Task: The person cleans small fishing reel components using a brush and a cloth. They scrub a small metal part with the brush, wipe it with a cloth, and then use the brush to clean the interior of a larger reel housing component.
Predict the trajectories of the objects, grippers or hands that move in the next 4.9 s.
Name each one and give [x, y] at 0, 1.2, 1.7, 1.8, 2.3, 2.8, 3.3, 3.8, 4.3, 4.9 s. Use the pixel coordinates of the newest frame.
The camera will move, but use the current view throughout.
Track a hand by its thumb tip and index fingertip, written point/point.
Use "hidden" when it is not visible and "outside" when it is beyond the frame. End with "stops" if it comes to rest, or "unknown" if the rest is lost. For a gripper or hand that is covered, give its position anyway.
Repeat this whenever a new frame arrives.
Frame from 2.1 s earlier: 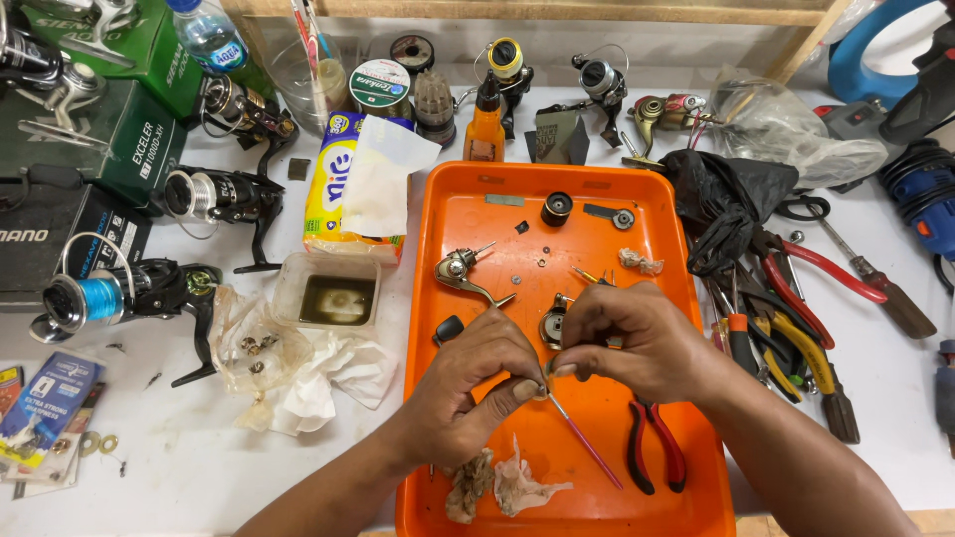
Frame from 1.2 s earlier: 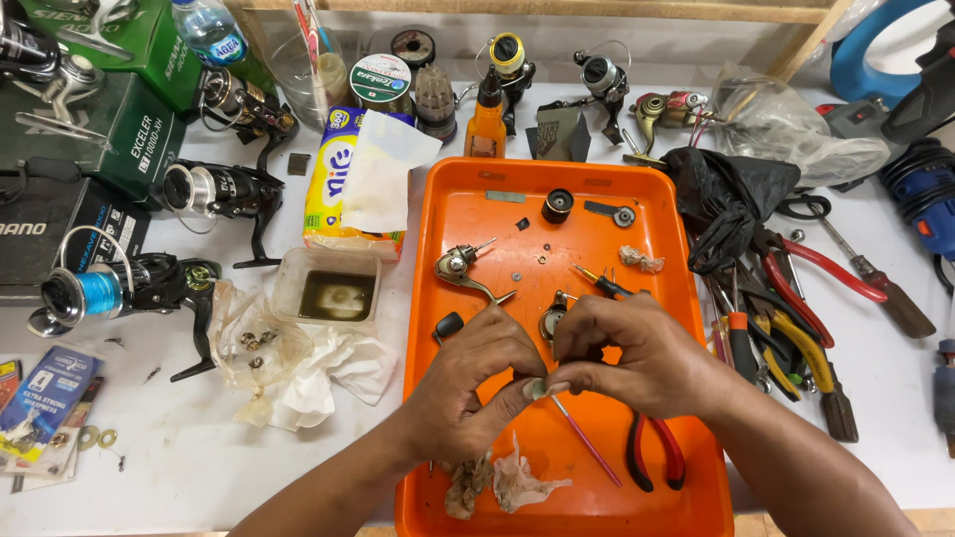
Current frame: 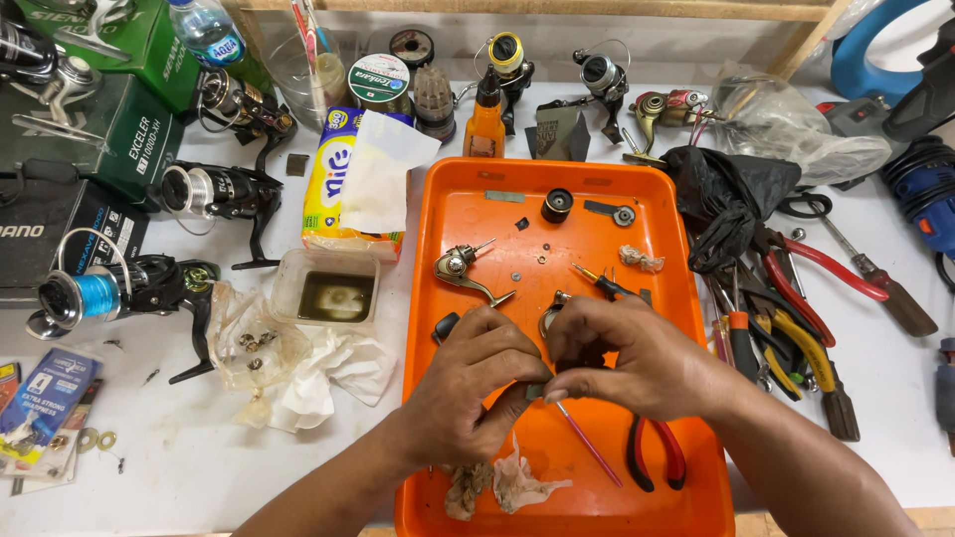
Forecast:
small grey sandpaper strip: [536, 392] [543, 390] [543, 387] [535, 387] [537, 389] [559, 370] [537, 388] [537, 387] [545, 389] [535, 389]
right hand: [546, 395]/[562, 363] [554, 385]/[573, 352] [554, 383]/[576, 352] [546, 392]/[568, 364] [548, 393]/[570, 365] [570, 368]/[577, 339] [547, 389]/[566, 365] [546, 392]/[567, 361] [547, 397]/[572, 367] [542, 395]/[565, 373]

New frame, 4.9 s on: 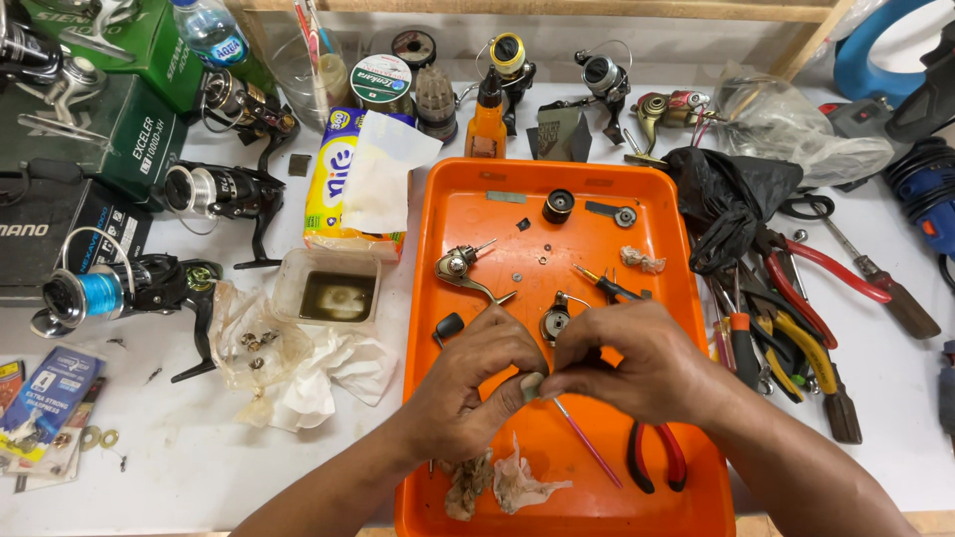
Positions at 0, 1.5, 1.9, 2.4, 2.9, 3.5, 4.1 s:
small grey sandpaper strip: [534, 388] [547, 374] [591, 266] [574, 284] [581, 288] stops
tiny metal reel part: hidden [541, 379] [527, 375] [577, 514] [559, 356] [527, 342] hidden
crumpled whitish cloth: [522, 485] [522, 485] [522, 485] [522, 485] [522, 485] [511, 498] [543, 367]
left hand: [543, 380]/[536, 386] [533, 373]/[539, 405] [517, 367]/[528, 390] [570, 502]/[580, 507] [553, 348]/[558, 365] [523, 331]/[526, 347] [540, 361]/[534, 375]
right hand: [542, 395]/[565, 372] [551, 372]/[570, 350] [597, 263]/[602, 258] [589, 274]/[609, 273] [566, 355]/[577, 332] [526, 492]/[523, 487] [557, 378]/[553, 366]

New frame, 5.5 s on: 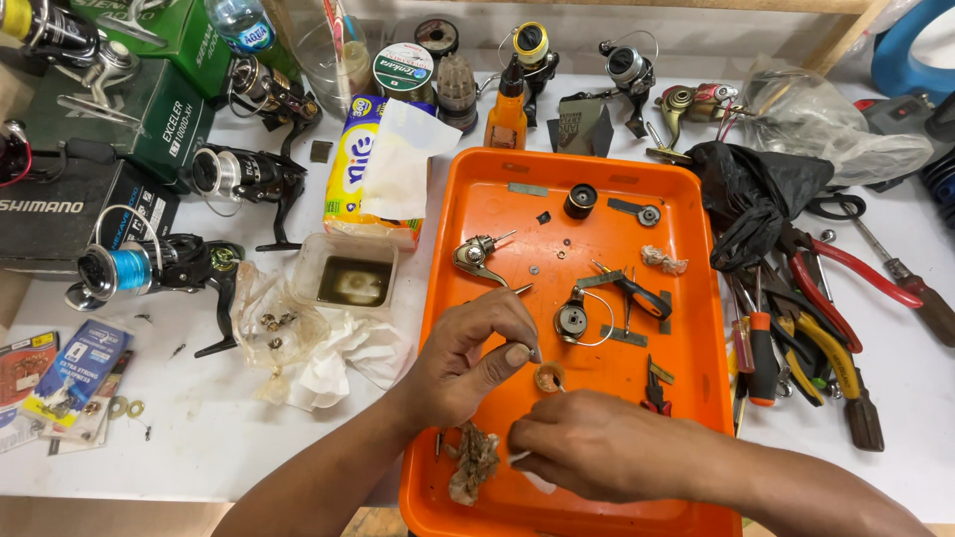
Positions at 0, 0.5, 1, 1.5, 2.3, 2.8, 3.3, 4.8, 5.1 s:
tiny metal reel part: [537, 357] [549, 345] [556, 345] hidden hidden hidden hidden hidden hidden
reel rotor with wire bail: [573, 319] [573, 319] [573, 319] [573, 319] [579, 314] [554, 310] [544, 306] stops
left hand: [526, 348]/[532, 358] [546, 338]/[543, 348] [554, 334]/[551, 353] [552, 354]/[575, 305] [573, 348]/[594, 242] [564, 344]/[552, 260] [567, 343]/[537, 259] [561, 338]/[565, 308] [561, 338]/[567, 310]
right hand: [517, 463]/[527, 458] [566, 368]/[568, 344] [569, 346]/[554, 340] [635, 277]/[625, 267] [642, 285]/[639, 276] [588, 333]/[583, 329] [577, 327]/[572, 325] [572, 325]/[595, 307] [573, 325]/[597, 306]

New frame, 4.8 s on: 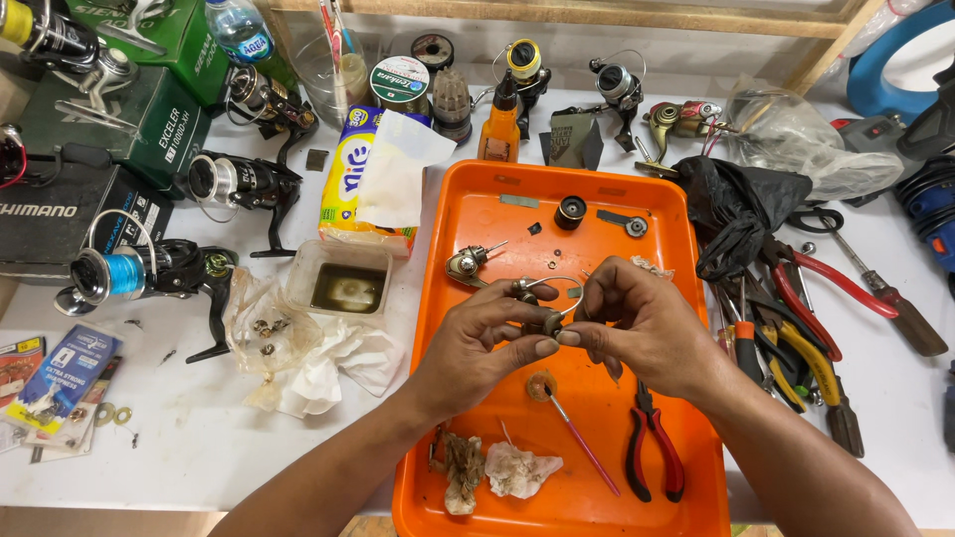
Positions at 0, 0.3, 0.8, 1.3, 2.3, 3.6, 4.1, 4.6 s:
reel rotor with wire bail: [537, 313] [537, 314] [536, 315] [536, 313] [502, 283] [490, 279] stops
small black and yellow screwdriver: hidden hidden hidden hidden [618, 294] [575, 329] [580, 325] [581, 318]
left hand: [554, 345]/[558, 315] [553, 345]/[560, 317] [552, 343]/[557, 320] [552, 344]/[556, 318] [521, 308]/[523, 283] [513, 302]/[513, 278] stops
right hand: [565, 333]/[587, 316] [565, 333]/[589, 315] [564, 331]/[586, 314] [560, 332]/[584, 314] [623, 310]/[632, 290] [573, 336]/[571, 308] [567, 335]/[578, 306] [563, 340]/[573, 299]

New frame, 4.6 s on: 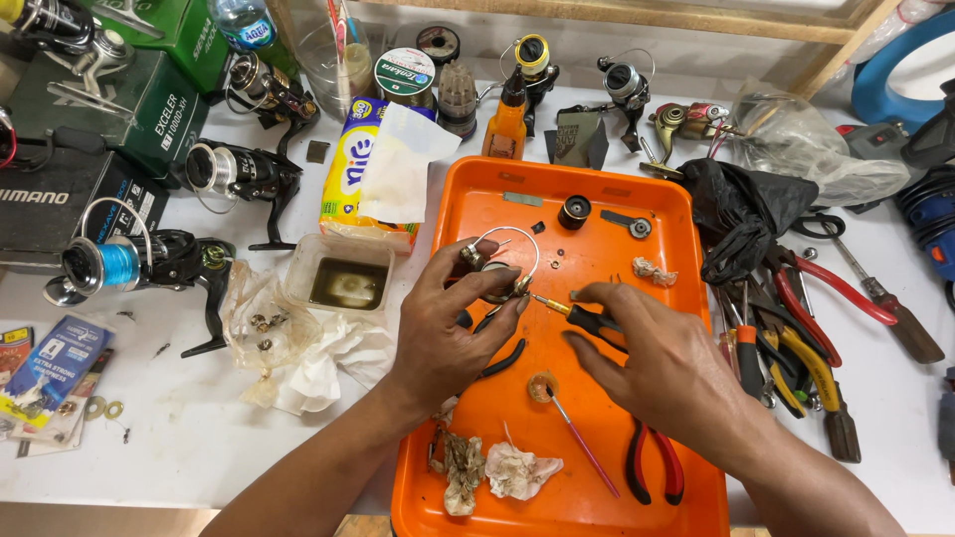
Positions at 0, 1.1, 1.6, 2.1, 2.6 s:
small black and yellow screwdriver: [589, 319] [580, 318] [567, 311] [585, 326] [582, 317]
right hand: [569, 342]/[582, 300] [576, 322]/[568, 305] [575, 316]/[568, 317] [564, 329]/[560, 312] [569, 310]/[558, 295]

